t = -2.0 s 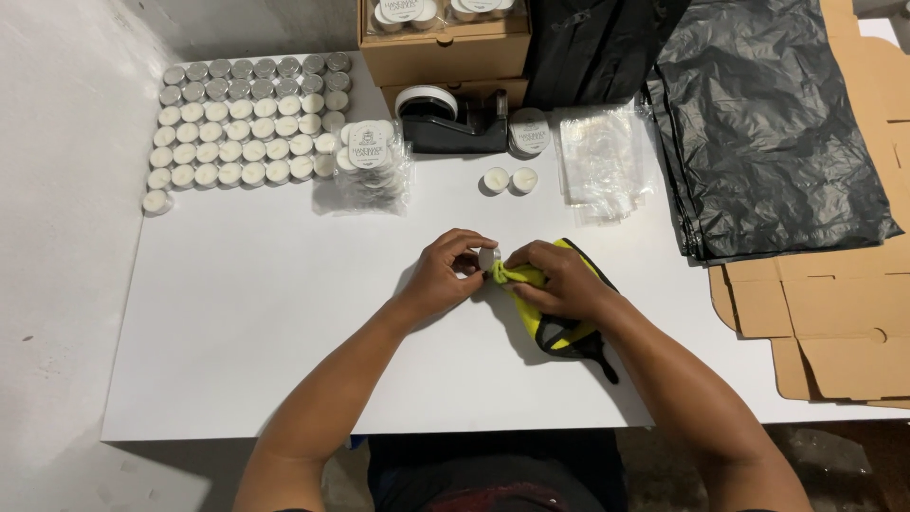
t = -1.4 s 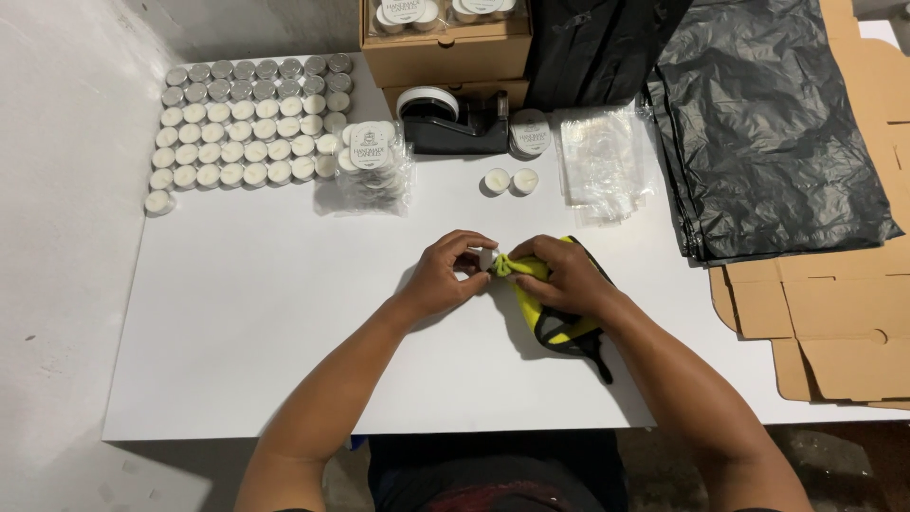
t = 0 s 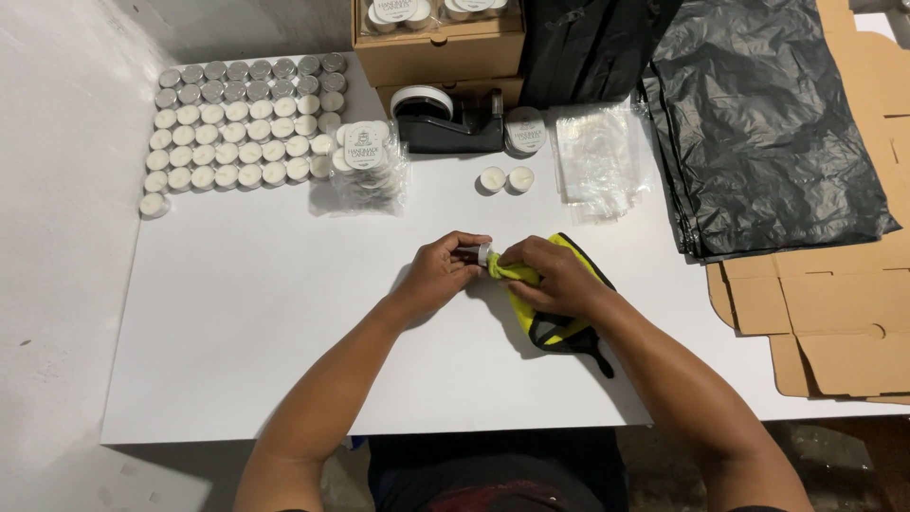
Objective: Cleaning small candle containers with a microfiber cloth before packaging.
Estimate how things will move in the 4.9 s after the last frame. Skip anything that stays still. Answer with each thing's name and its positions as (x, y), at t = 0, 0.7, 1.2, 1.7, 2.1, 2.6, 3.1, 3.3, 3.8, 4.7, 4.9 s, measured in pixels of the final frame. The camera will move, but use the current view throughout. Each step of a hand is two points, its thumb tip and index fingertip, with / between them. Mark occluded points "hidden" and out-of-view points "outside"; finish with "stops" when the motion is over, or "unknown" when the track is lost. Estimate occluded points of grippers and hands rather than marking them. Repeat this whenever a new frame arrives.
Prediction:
right hand: (506, 280)/(500, 263) (508, 276)/(502, 258) (506, 274)/(501, 260) (510, 271)/(504, 256) (506, 273)/(498, 257) (520, 266)/(500, 256) (510, 275)/(495, 265) (516, 263)/(509, 241) (512, 259)/(510, 237) (509, 272)/(498, 253) (507, 266)/(497, 247)

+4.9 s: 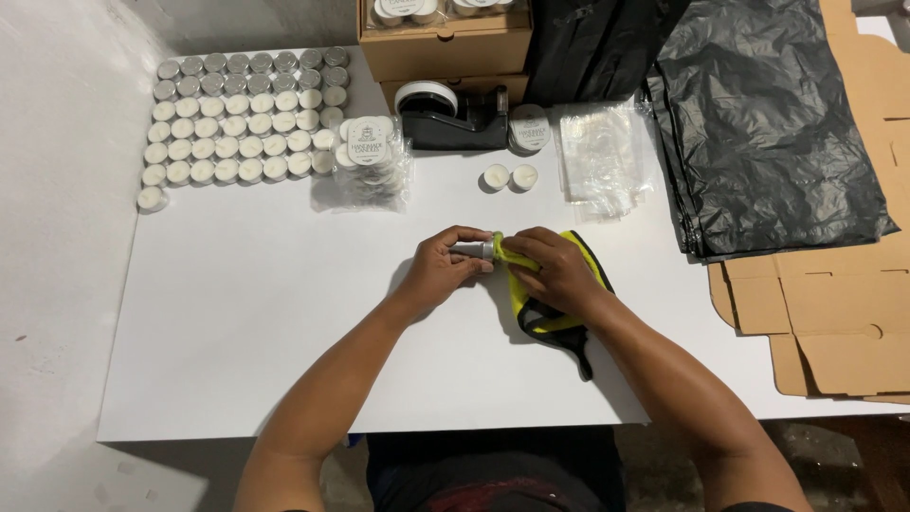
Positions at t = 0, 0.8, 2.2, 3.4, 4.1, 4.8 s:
right hand: (511, 264)/(501, 245) (513, 270)/(504, 253) (518, 260)/(512, 242) (517, 258)/(511, 238) (518, 253)/(514, 236) (524, 267)/(520, 248)

